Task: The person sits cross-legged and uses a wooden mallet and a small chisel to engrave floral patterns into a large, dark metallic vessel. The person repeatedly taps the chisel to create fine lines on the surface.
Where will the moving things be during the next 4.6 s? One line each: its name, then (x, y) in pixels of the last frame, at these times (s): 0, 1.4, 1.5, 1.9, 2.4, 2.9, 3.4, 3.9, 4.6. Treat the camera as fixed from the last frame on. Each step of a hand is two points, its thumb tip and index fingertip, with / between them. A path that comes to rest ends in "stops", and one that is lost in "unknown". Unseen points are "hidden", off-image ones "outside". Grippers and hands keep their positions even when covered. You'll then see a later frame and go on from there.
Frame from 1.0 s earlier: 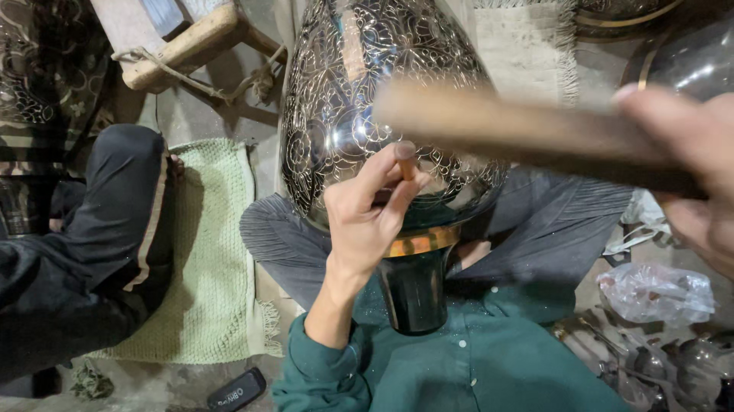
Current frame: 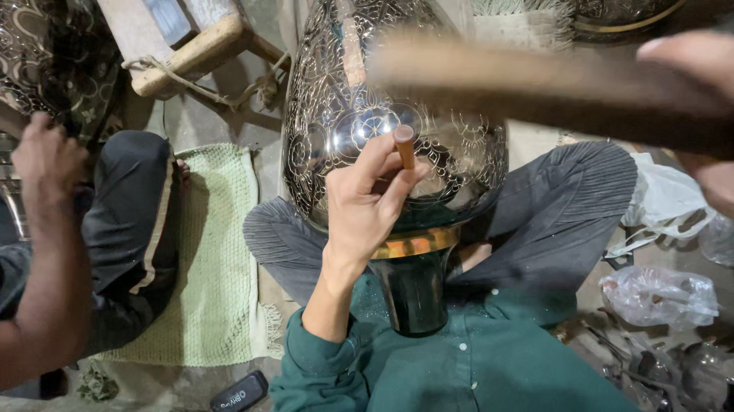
wooden mallet stick: (562, 92) (549, 136) (547, 136) (561, 95) (606, 182) (570, 221) (572, 217) (627, 164) (510, 164)
small orange-handled chisel: (406, 152) (410, 161) (409, 160) (410, 164) (449, 171) (482, 186) (480, 187) (458, 172) (425, 177)
left hand: (416, 167)/(408, 132) (422, 172)/(410, 138) (420, 173)/(409, 138) (420, 174)/(410, 141) (447, 191)/(463, 157) (466, 202)/(495, 174) (462, 203)/(500, 176) (452, 189)/(473, 151) (408, 190)/(393, 193)
right hand: (636, 138)/(615, 64) (626, 170)/(600, 110) (625, 171)/(599, 110) (638, 159)/(624, 91) (639, 229)/(651, 174) (584, 259)/(605, 228) (586, 248)/(608, 231) (621, 223)/(637, 179) (627, 184)/(613, 117)

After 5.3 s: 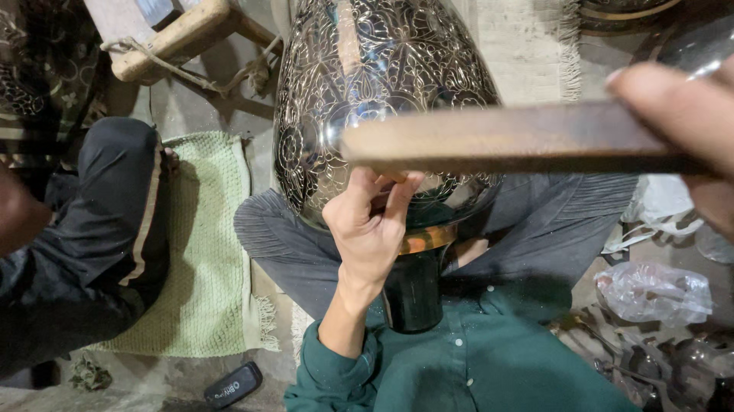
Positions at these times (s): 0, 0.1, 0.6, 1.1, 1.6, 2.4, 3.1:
wooden mallet stick: (533, 140) (517, 120) (542, 140) (516, 135) (496, 183) (556, 170) (596, 121)
small orange-handled chisel: (392, 177) (387, 174) (376, 178) (392, 186) (402, 172) (419, 146) (433, 151)
left hand: (413, 173)/(393, 157) (414, 173)/(393, 161) (408, 176)/(386, 166) (412, 187)/(391, 176) (412, 194)/(398, 192) (419, 171)/(430, 120) (423, 173)/(441, 128)
right hand: (634, 148)/(623, 72) (635, 140)/(621, 66) (651, 163)/(631, 93) (633, 164)/(613, 91) (649, 170)/(615, 119) (579, 230)/(591, 178) (630, 186)/(636, 128)

